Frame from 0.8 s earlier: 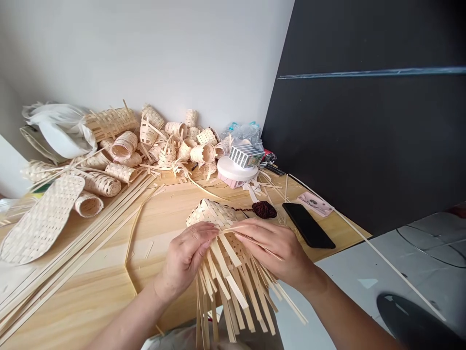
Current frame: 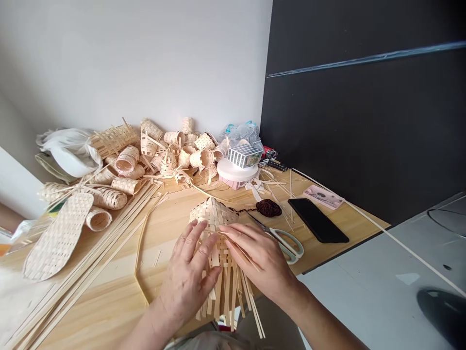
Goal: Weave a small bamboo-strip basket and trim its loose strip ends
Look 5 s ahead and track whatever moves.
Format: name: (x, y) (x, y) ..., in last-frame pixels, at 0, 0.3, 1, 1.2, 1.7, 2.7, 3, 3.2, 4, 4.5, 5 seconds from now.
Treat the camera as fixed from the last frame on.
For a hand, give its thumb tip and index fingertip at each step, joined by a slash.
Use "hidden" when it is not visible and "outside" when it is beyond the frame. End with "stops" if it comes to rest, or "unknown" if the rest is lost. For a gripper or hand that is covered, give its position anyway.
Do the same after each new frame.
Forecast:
left hand: (216, 266)/(217, 237) (201, 248)/(214, 237) (148, 237)/(155, 222) (145, 272)/(148, 271) (170, 252)/(161, 248) (214, 199)/(210, 175) (213, 230)/(203, 203) (215, 224)/(204, 201) (218, 225)/(203, 210) (216, 222)/(203, 206) (223, 228)/(209, 207)
right hand: (232, 237)/(217, 227) (239, 252)/(212, 238) (220, 224)/(213, 205) (224, 226)/(220, 211) (227, 247)/(226, 226) (230, 208)/(230, 210) (242, 212)/(242, 217) (237, 211)/(235, 211) (231, 213)/(231, 216) (241, 219)/(249, 201) (238, 219)/(252, 198)

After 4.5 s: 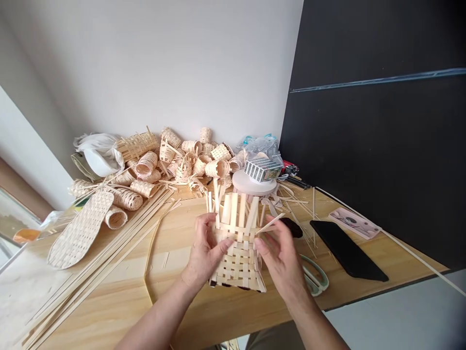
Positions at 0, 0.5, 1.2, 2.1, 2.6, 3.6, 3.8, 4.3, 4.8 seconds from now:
half-woven bamboo-strip basket: (237, 251) (242, 248) (234, 251) (236, 255) (225, 254) (226, 266) (225, 268) (226, 275) (204, 266)
left hand: (231, 236)/(218, 217) (238, 243)/(225, 219) (237, 244)/(224, 225) (233, 248)/(218, 230) unknown
right hand: (259, 236)/(268, 217) (255, 235)/(272, 214) (235, 225)/(236, 230) (253, 244)/(247, 236) (237, 226)/(236, 213) (232, 228)/(236, 237) (232, 231)/(238, 245) (236, 245)/(243, 260) (209, 255)/(204, 265)

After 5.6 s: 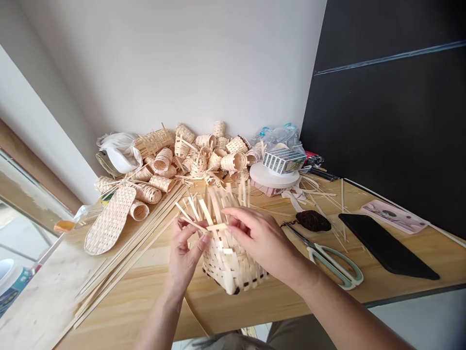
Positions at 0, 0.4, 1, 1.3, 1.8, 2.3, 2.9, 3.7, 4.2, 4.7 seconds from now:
half-woven bamboo-strip basket: (230, 255) (244, 257) (245, 261) (243, 260) (245, 260) (243, 261) (247, 266) (244, 272) (242, 275) (252, 276)
left hand: (208, 234)/(208, 228) (215, 233)/(218, 237) (221, 235)/(220, 242) (212, 236)/(199, 218) (221, 238)/(223, 247) (220, 244)/(226, 249) (224, 252)/(228, 257) (235, 254)/(225, 242) (241, 264)/(228, 266) (243, 265)/(230, 265)
right hand: (232, 222)/(220, 215) (229, 215)/(223, 213) (229, 221)/(231, 227) (230, 218)/(233, 227) (241, 226)/(235, 220) (241, 237)/(239, 249) (249, 241)/(246, 253) (250, 260)/(242, 270) (251, 267)/(246, 278) (235, 236)/(230, 245)

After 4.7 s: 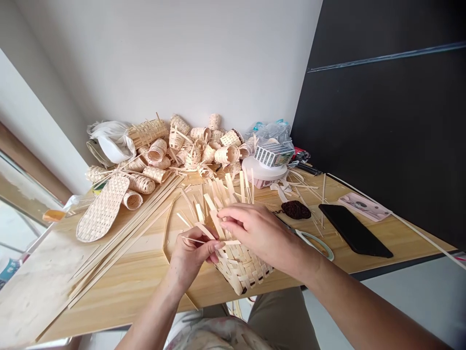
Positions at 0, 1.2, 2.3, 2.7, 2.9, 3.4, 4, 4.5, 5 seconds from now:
left hand: (230, 243)/(219, 245) (232, 253)/(225, 249) (220, 245)/(220, 245) (222, 242)/(220, 242) (222, 241)/(220, 241) (227, 253)/(224, 245) (228, 244)/(224, 244) (235, 251)/(226, 254) (234, 237)/(228, 240)
right hand: (224, 219)/(219, 227) (224, 240)/(229, 246) (245, 265)/(229, 264) (243, 273)/(228, 269) (245, 270)/(232, 268) (244, 268)/(233, 266) (242, 262)/(235, 265) (233, 256)/(226, 259) (236, 220)/(235, 230)

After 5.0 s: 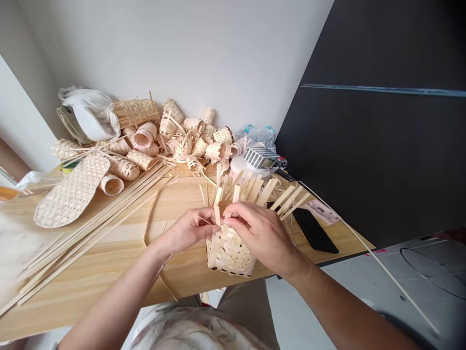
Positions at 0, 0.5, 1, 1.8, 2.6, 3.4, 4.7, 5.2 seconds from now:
half-woven bamboo-strip basket: (234, 241) (237, 237) (234, 224) (233, 223) (235, 220) (239, 215) (234, 200) (234, 199)
left hand: (225, 230)/(219, 232) (231, 229)/(225, 228) (227, 208)/(216, 216) (221, 206)/(207, 212) (226, 198)/(211, 205) (224, 193)/(214, 188) (228, 186)/(223, 177) (227, 185)/(223, 177)
right hand: (229, 213)/(228, 223) (227, 209)/(221, 215) (232, 196)/(224, 187) (237, 210)/(237, 214) (236, 201)/(233, 199) (241, 198)/(236, 199) (242, 180)/(238, 181) (240, 178)/(239, 182)

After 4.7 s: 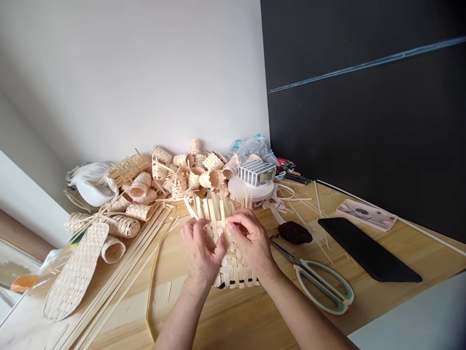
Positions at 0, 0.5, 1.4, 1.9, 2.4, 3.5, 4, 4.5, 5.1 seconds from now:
half-woven bamboo-strip basket: (229, 251) (229, 249) (231, 248) (231, 251) (237, 249) (221, 266) (212, 259) (214, 267) (216, 280)
left hand: (219, 232)/(210, 222) (218, 231)/(210, 222) (220, 230)/(213, 220) (225, 232)/(215, 224) (228, 231)/(222, 217) (214, 238)/(214, 248) (213, 236)/(213, 244) (189, 235)/(187, 237) (206, 249)/(199, 234)
right hand: (231, 222)/(226, 225) (229, 220)/(228, 226) (232, 220)/(231, 225) (233, 222)/(232, 227) (245, 220)/(243, 223) (225, 242)/(220, 252) (225, 244)/(214, 247) (217, 238)/(213, 228) (213, 240)/(206, 235)

